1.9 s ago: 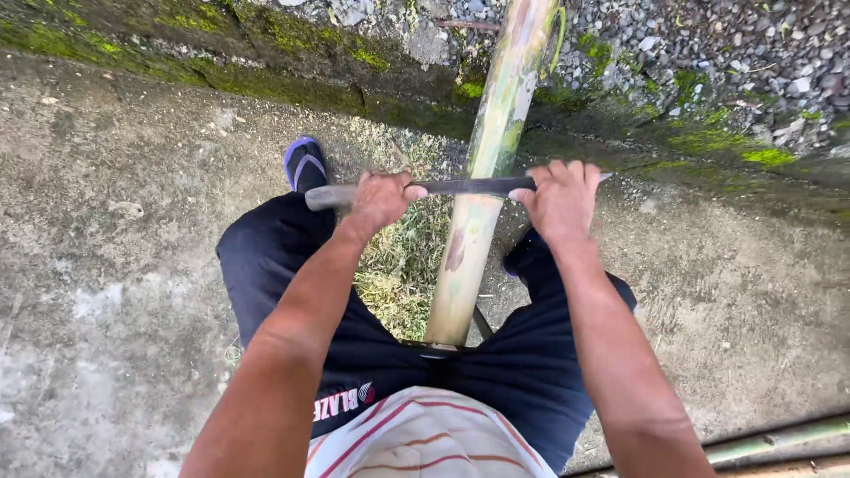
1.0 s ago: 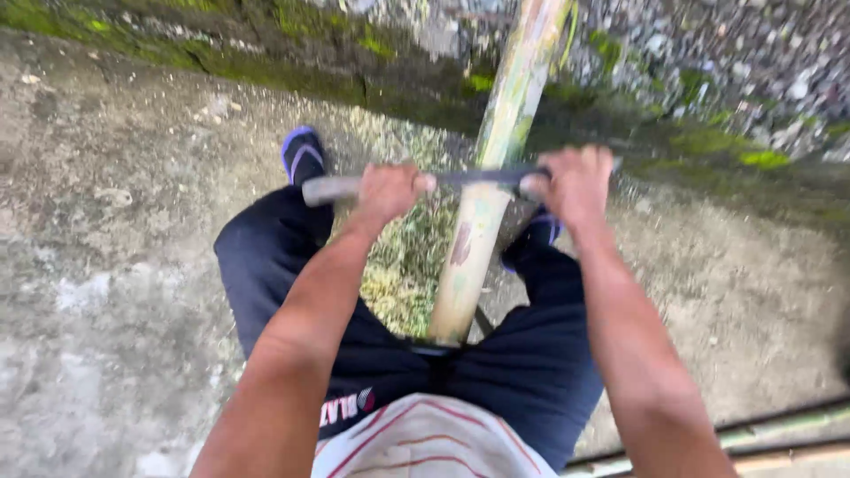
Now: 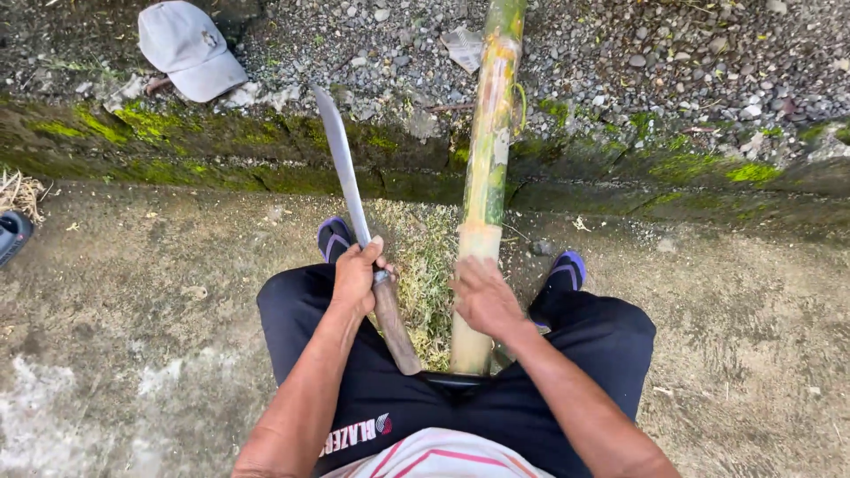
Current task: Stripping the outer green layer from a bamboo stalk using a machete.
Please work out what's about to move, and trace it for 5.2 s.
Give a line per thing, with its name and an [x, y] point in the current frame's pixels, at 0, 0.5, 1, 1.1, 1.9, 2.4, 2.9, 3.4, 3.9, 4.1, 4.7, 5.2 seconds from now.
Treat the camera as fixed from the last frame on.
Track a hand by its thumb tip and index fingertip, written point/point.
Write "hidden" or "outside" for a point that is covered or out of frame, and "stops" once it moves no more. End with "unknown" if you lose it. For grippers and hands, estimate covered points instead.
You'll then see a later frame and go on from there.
machete with wooden handle: [361, 232] [347, 259] [351, 260] [350, 259] [442, 233] [450, 242] [451, 193] [460, 131] [462, 126] [460, 151] [474, 68] [463, 112]
left hand: [380, 239]/[378, 248] [358, 253]/[360, 262] [361, 256]/[360, 263] [361, 255]/[361, 262] [427, 285]/[416, 264] [407, 251]/[403, 245] [416, 193]/[408, 193] [423, 131]/[418, 133] [447, 126]/[412, 134] [449, 144]/[414, 144] [463, 63]/[423, 70] [451, 103]/[413, 116]
right hand: [456, 304]/[456, 272] [472, 333]/[469, 321] [508, 311]/[507, 305] [509, 312]/[511, 300] [501, 319]/[504, 308] [524, 245]/[542, 211] [530, 195]/[544, 174] [537, 129]/[553, 117] [535, 132]/[551, 122] [533, 160]/[550, 146] [545, 66]/[558, 56] [538, 116]/[554, 106]

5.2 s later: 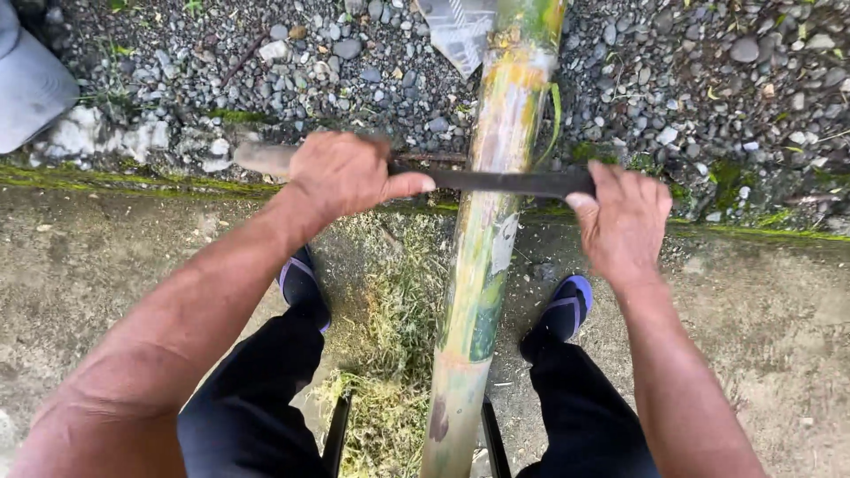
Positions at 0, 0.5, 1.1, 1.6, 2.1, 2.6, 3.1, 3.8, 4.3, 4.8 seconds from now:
machete with wooden handle: [449, 179] [463, 152] [470, 89] [462, 144] [463, 131] [457, 135] [445, 302] [514, 303] [468, 314] [413, 309]
left hand: [427, 187]/[367, 178] [443, 162]/[375, 159] [457, 101]/[381, 99] [445, 151]/[372, 138] [438, 142]/[377, 135] [429, 152]/[366, 164] [419, 325]/[372, 308] [451, 341]/[418, 319] [432, 336]/[394, 309] [402, 325]/[349, 301]
right hand: [572, 191]/[600, 161] [581, 164]/[608, 134] [592, 105]/[618, 72] [588, 152]/[620, 114] [584, 142]/[617, 100] [520, 234]/[569, 202] [422, 363]/[472, 314] [431, 366]/[462, 318] [484, 362]/[497, 339] [518, 314]/[533, 279]

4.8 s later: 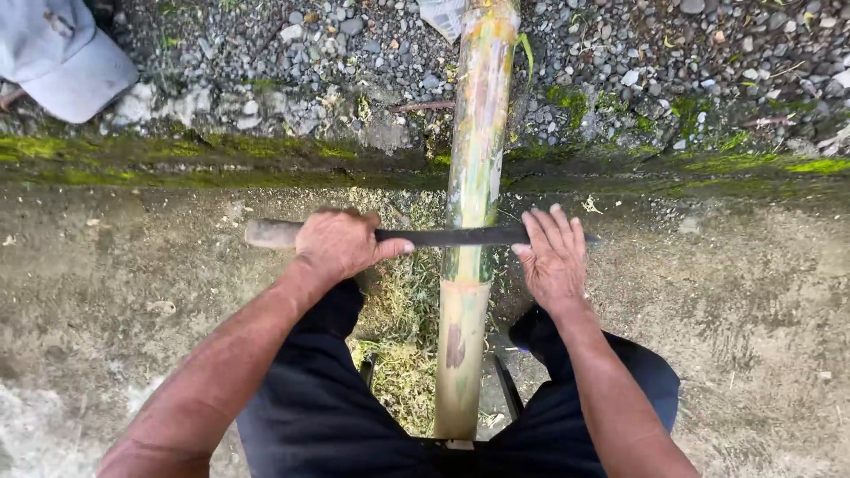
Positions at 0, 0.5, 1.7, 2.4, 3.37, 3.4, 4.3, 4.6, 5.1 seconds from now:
machete with wooden handle: [420, 239] [430, 150] outside outside [447, 113] [445, 116] [452, 33] [439, 72] [443, 31]
left hand: [410, 246]/[362, 234] [420, 160]/[366, 160] [436, 11]/[413, 5] outside [441, 104]/[410, 117] [440, 108]/[410, 121] [432, 32]/[404, 50] [429, 55]/[397, 74] [436, 20]/[409, 31]
right hand: [515, 242]/[527, 212] [529, 155]/[546, 127] outside [544, 2]/outside [521, 102]/[541, 99] [520, 106]/[539, 102] [523, 29]/[543, 11] [515, 64]/[536, 43] [520, 27]/[535, 8]

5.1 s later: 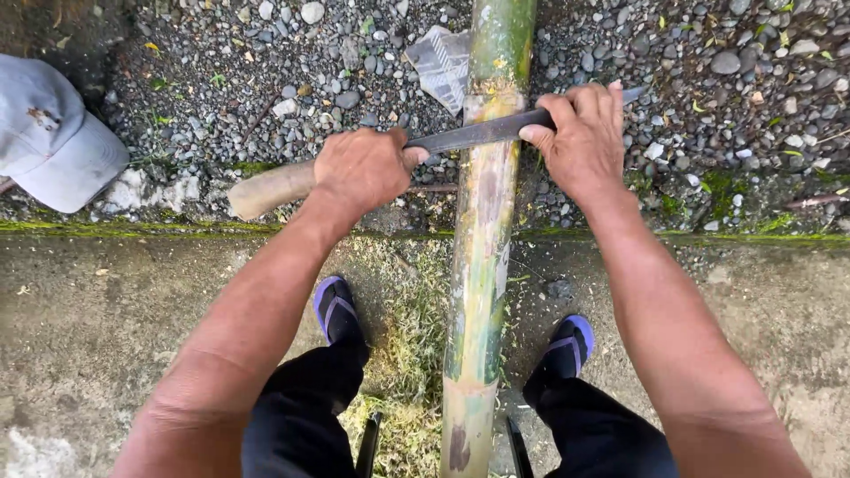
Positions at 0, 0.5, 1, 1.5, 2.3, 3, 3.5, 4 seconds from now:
machete with wooden handle: [440, 142] [434, 254] [447, 195] [438, 225] [384, 238] [377, 241] [374, 247] [369, 331]
left hand: [429, 145]/[403, 148] [419, 261]/[389, 274] [425, 213]/[400, 222] [413, 246]/[390, 252] [381, 249]/[344, 250] [375, 254]/[340, 263] [371, 269]/[334, 266] [362, 333]/[328, 332]
right hand: [523, 131]/[539, 109] [510, 238]/[529, 201] [514, 189]/[531, 149] [499, 213]/[515, 172] [505, 223]/[528, 186] [504, 225]/[523, 198] [506, 233]/[515, 212] [500, 314]/[510, 297]

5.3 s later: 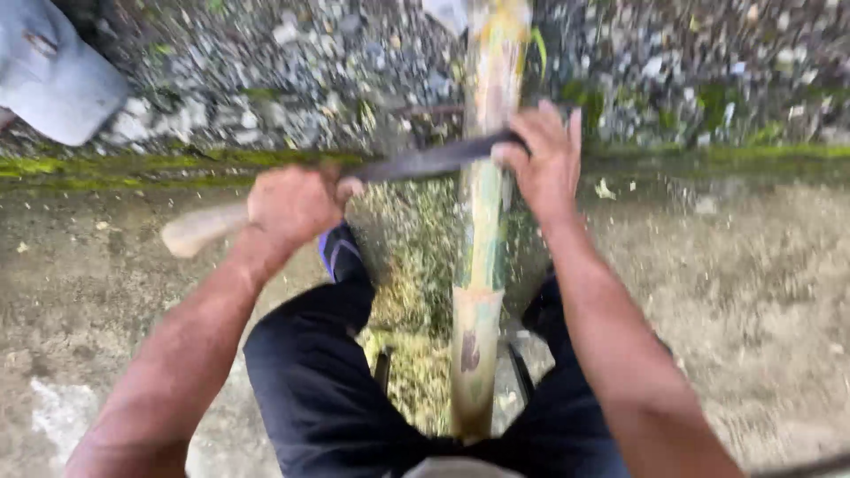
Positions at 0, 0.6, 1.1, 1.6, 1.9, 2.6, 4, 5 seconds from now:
machete with wooden handle: [372, 174] [368, 204] [378, 187] [379, 171] [375, 215] [380, 318] [387, 149] [430, 54]
left hand: [358, 190]/[332, 184] [366, 204]/[339, 208] [360, 189]/[332, 192] [358, 191]/[331, 199] [353, 218]/[328, 224] [364, 329]/[344, 320] [378, 169]/[343, 174] [430, 67]/[366, 90]
right hand: [490, 156]/[507, 126] [495, 177]/[504, 153] [489, 160]/[504, 127] [486, 151]/[500, 121] [480, 175]/[497, 160] [487, 312]/[507, 285] [550, 71]/[537, 84] [626, 19]/[605, 22]

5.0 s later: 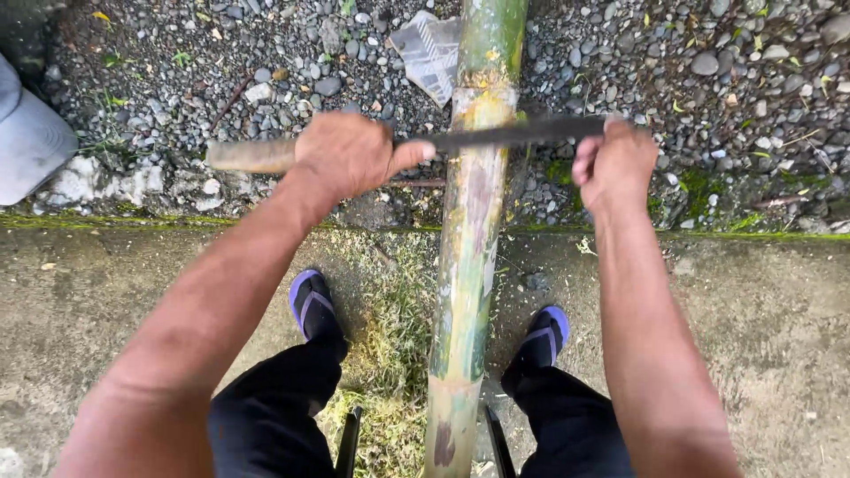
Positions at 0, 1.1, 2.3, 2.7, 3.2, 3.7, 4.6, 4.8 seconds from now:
machete with wooden handle: [428, 143] [431, 114] [453, 131] [440, 145] [444, 97] [446, 115] [464, 114] [451, 117]
left hand: [428, 163]/[362, 175] [449, 121]/[374, 134] [452, 138]/[382, 159] [454, 155]/[389, 169] [465, 121]/[396, 136] [472, 125]/[403, 135] [460, 129]/[408, 113] [454, 124]/[399, 110]
right hand: [620, 120]/[600, 121] [616, 95]/[598, 104] [617, 93]/[594, 110] [617, 121]/[594, 127] [613, 94]/[592, 102] [612, 101]/[595, 107] [643, 90]/[626, 102] [641, 97]/[615, 110]

